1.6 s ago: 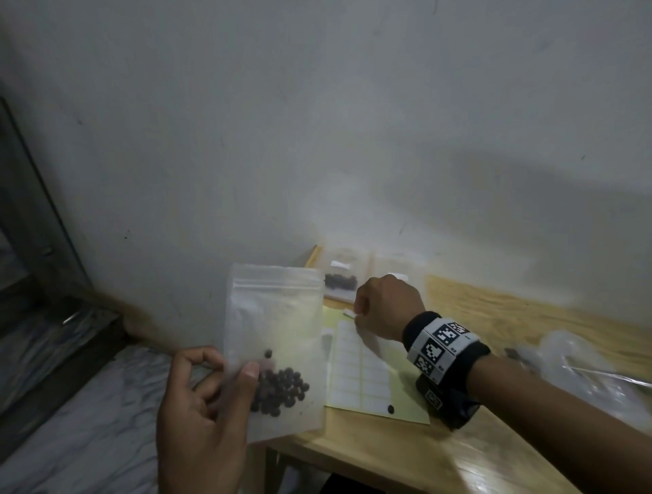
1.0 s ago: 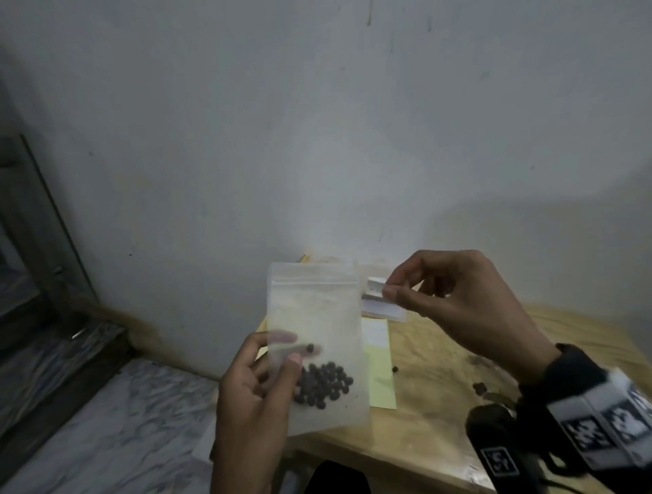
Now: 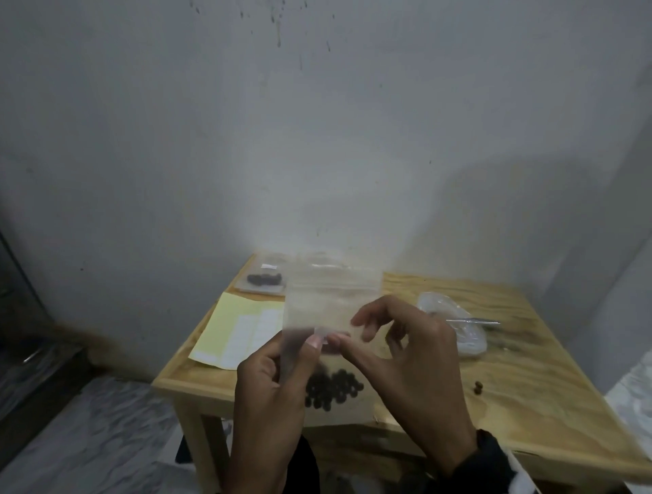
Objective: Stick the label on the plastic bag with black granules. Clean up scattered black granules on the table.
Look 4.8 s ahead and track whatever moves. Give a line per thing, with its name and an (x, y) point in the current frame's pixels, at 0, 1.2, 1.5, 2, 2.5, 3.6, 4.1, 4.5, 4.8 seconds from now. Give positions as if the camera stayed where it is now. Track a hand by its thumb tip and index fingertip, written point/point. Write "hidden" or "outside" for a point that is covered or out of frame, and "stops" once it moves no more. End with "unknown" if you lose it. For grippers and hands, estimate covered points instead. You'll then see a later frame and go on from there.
clear zip bag of black granules: (331, 344) (342, 343) (336, 343) (318, 311) (322, 244) (268, 271) stops
small white label: (325, 339) (335, 334) (333, 334) (316, 299) (322, 234) (270, 260) stops
left hand: (319, 333)/(332, 331) (329, 328)/(336, 338) (323, 327)/(329, 337) (299, 307)/(299, 298) (237, 354)/(226, 349) (232, 357)/(226, 350) (233, 358)/(230, 338) (287, 366)/(275, 339) (291, 372)/(278, 354)
right hand: (330, 333)/(356, 321) (347, 330)/(349, 338) (350, 330)/(344, 337) (337, 298)/(333, 308) (328, 233)/(335, 241) (279, 255)/(294, 259) (317, 246)/(324, 246) (344, 311)/(331, 299) (335, 339)/(318, 329)

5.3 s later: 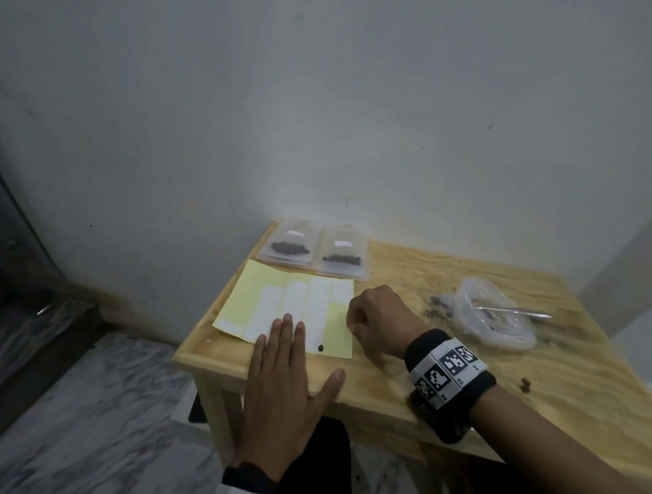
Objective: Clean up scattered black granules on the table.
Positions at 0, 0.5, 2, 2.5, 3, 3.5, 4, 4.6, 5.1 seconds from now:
left hand: (341, 370)/(302, 320) (354, 389)/(302, 320) (367, 390)/(324, 318) (471, 432)/(410, 337) (459, 441)/(406, 352) (460, 441)/(403, 355) (459, 440)/(405, 352) (497, 461)/(423, 333) (490, 460)/(414, 353)
right hand: (361, 321)/(353, 329) (323, 335)/(316, 335) (399, 366)/(394, 367) (451, 380)/(442, 390) (499, 393)/(507, 357) (470, 387)/(475, 352) (482, 376)/(473, 371) (492, 380)/(487, 372) (491, 391)/(480, 375)

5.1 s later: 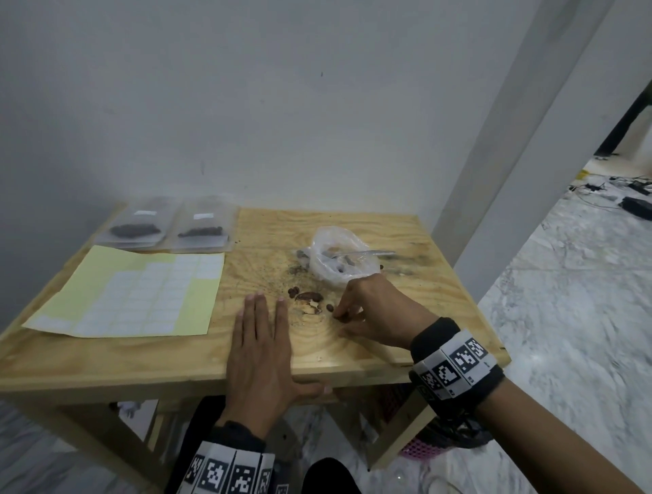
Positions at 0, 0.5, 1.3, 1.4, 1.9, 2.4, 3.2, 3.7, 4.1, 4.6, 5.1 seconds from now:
left hand: (337, 389)/(278, 311) (335, 393)/(278, 310) (334, 387)/(282, 315) (336, 383)/(284, 313) (339, 386)/(285, 304) (346, 377)/(290, 301) (333, 345)/(286, 293) (336, 345)/(285, 299) (338, 347)/(283, 308) (337, 352)/(278, 316) (337, 340)/(273, 288)
right hand: (340, 328)/(332, 316) (345, 317)/(339, 317) (490, 303)/(492, 300) (507, 314)/(507, 312) (492, 349)/(494, 353) (484, 352)/(487, 361) (375, 306)/(380, 288) (344, 304)/(336, 298) (327, 289)/(306, 287) (314, 307)/(307, 306) (397, 263)/(384, 263)

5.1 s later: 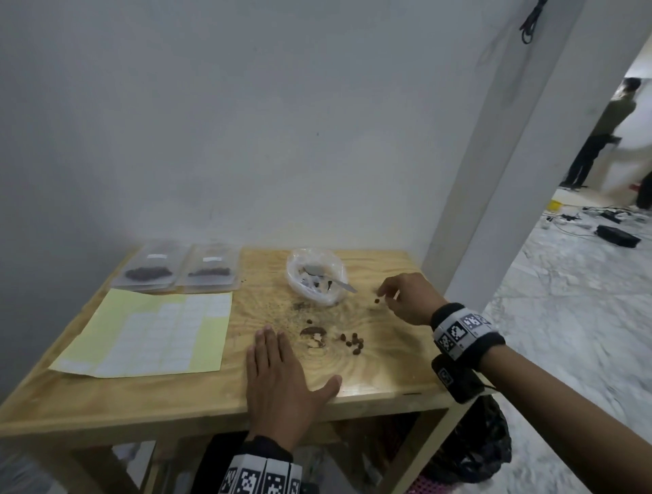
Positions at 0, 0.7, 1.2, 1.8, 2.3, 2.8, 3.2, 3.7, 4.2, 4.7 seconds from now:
bunch of black granules: (354, 342) (348, 339) (343, 341) (348, 335) (383, 310) hidden hidden hidden hidden hidden
left hand: (341, 369)/(279, 323) (349, 375)/(288, 334) (349, 373)/(288, 329) (351, 377)/(290, 336) (349, 374)/(289, 331) (347, 377)/(293, 334) (333, 382)/(291, 339) (346, 378)/(293, 341) (352, 380)/(295, 330) (352, 381)/(295, 342)
right hand: (390, 295)/(378, 296) (356, 347)/(344, 332) (350, 345)/(340, 336) (353, 341)/(348, 337) (391, 318)/(386, 313) (500, 356)/(503, 353) (485, 395)/(480, 395) (495, 346)/(491, 345) (385, 355)/(365, 322) (367, 355)/(356, 346)

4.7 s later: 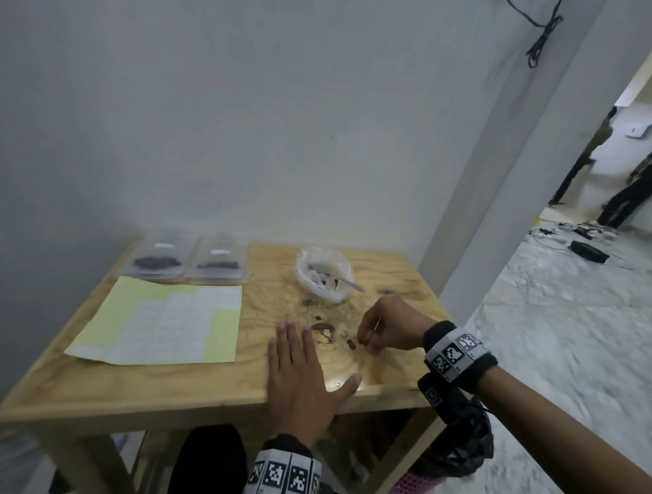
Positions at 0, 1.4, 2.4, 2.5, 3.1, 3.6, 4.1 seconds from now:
few black granules: (352, 344) (381, 328) hidden hidden hidden hidden hidden
right hand: (373, 350)/(362, 341) (385, 340)/(387, 332) (476, 370)/(474, 373) (481, 371)/(475, 374) (442, 299)/(438, 296) (326, 318)/(321, 315) (330, 319)/(329, 326)

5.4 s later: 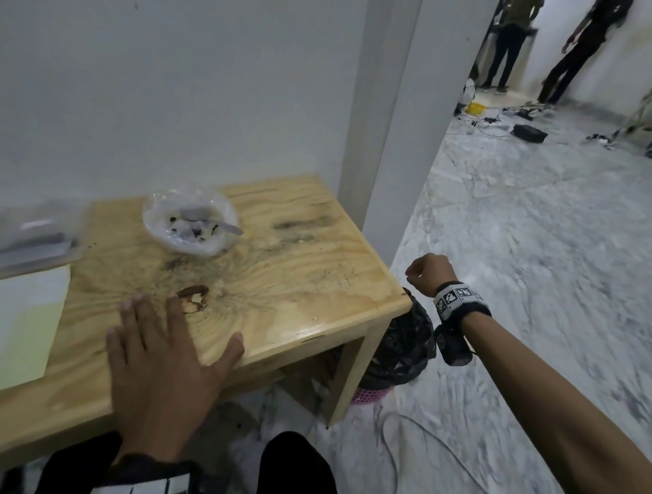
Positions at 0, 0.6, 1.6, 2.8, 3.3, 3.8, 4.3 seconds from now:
metal spoon: (213, 222) (213, 222) (198, 203) (230, 202) (173, 224) (122, 273) (122, 273)
plastic-lined clear bowl: (192, 220) (192, 220) (178, 231) (211, 221) stops
left hand: (234, 337)/(170, 313) (239, 339)/(184, 318) (210, 367)/(184, 332) (206, 355)/(174, 321) (206, 354)/(173, 319) (198, 382)/(152, 347) (194, 374)/(152, 344)
right hand: (415, 279)/(409, 278) (255, 212)/(258, 210) (216, 207)/(223, 207) (259, 194)/(259, 198) (190, 224)/(193, 234) (128, 286)/(153, 280) (195, 237)/(238, 162)

